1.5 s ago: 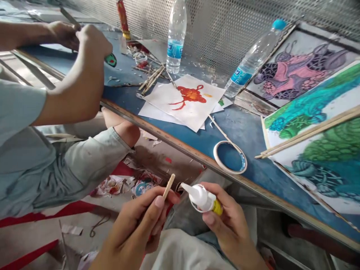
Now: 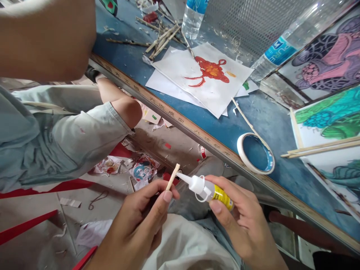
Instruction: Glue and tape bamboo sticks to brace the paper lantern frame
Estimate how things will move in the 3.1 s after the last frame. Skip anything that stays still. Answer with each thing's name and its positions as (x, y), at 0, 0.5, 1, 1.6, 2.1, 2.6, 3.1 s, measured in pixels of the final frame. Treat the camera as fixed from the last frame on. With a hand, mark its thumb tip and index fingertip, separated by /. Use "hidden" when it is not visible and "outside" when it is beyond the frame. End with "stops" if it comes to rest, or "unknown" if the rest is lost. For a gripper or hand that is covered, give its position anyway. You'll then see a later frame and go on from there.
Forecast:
left hand: (180, 189)/(175, 203) (176, 185)/(183, 202) (176, 186)/(181, 207) stops
right hand: (209, 198)/(201, 182) (210, 197)/(208, 181) (209, 196)/(208, 183) (210, 195)/(207, 183) (209, 197)/(206, 186) (211, 195)/(210, 184) (214, 198)/(212, 185)

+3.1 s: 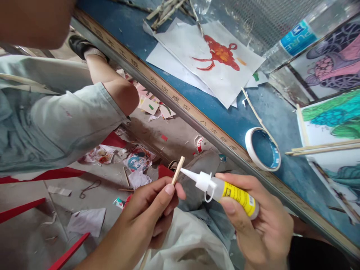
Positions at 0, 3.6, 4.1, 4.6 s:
glue bottle with yellow label: (228, 193) (285, 82) stops
flat bamboo stick: (173, 184) (74, 184) hidden hidden
thin bamboo stick: (259, 118) (240, 111) (188, 204) (192, 227)
left hand: (177, 182)/(182, 202) (103, 190)/(100, 198) unknown
right hand: (218, 194)/(217, 180) (267, 106)/(243, 115) (197, 198)/(198, 207) (204, 221)/(195, 222)

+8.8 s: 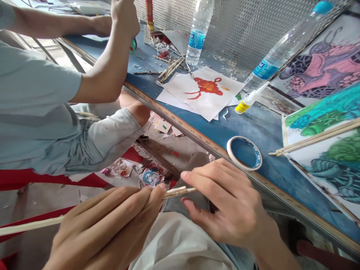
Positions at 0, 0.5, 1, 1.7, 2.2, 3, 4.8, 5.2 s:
flat bamboo stick: hidden hidden hidden (112, 207) (101, 213) (102, 208) hidden hidden
right hand: (185, 195)/(181, 181) (199, 185)/(192, 188) (202, 191)/(189, 186) (197, 194)/(185, 189) (191, 195)/(186, 188) (195, 191)/(188, 191) unknown

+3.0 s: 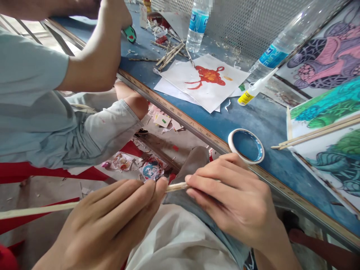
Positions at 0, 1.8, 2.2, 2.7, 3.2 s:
flat bamboo stick: (96, 202) hidden hidden outside hidden

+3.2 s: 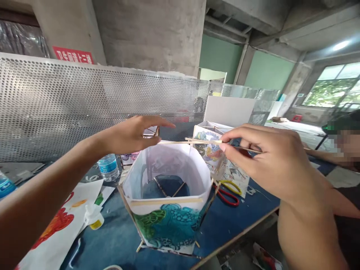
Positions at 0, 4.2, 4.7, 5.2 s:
flat bamboo stick: (172, 142) (130, 189) outside hidden
thin bamboo stick: (218, 143) (176, 177) (118, 224) outside
right hand: (227, 141)/(225, 149) (178, 186)/(172, 179) unknown

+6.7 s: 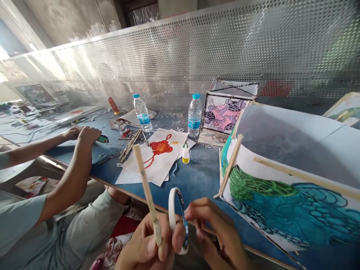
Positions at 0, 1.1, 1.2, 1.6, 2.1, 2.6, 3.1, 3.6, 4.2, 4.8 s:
flat bamboo stick: (158, 236) (140, 204) (144, 197) (148, 186) (153, 183) stops
thin bamboo stick: (145, 180) (153, 150) (157, 149) (164, 147) (166, 151) stops
white tape roll: (178, 221) (206, 234) (206, 237) (209, 240) (213, 245) (203, 240) (211, 240) (211, 230) (206, 233) (208, 241)
left hand: (153, 241)/(158, 260) (153, 159)/(152, 163) (157, 156)/(155, 158) (164, 156)/(159, 156) (160, 168)/(157, 165) (177, 239)/(188, 262) (193, 242)/(201, 260) (204, 240)/(206, 253) (211, 248)/(219, 245) outside/(212, 258)
right hand: (192, 229)/(183, 220) (221, 227)/(208, 222) (221, 232)/(206, 229) unknown

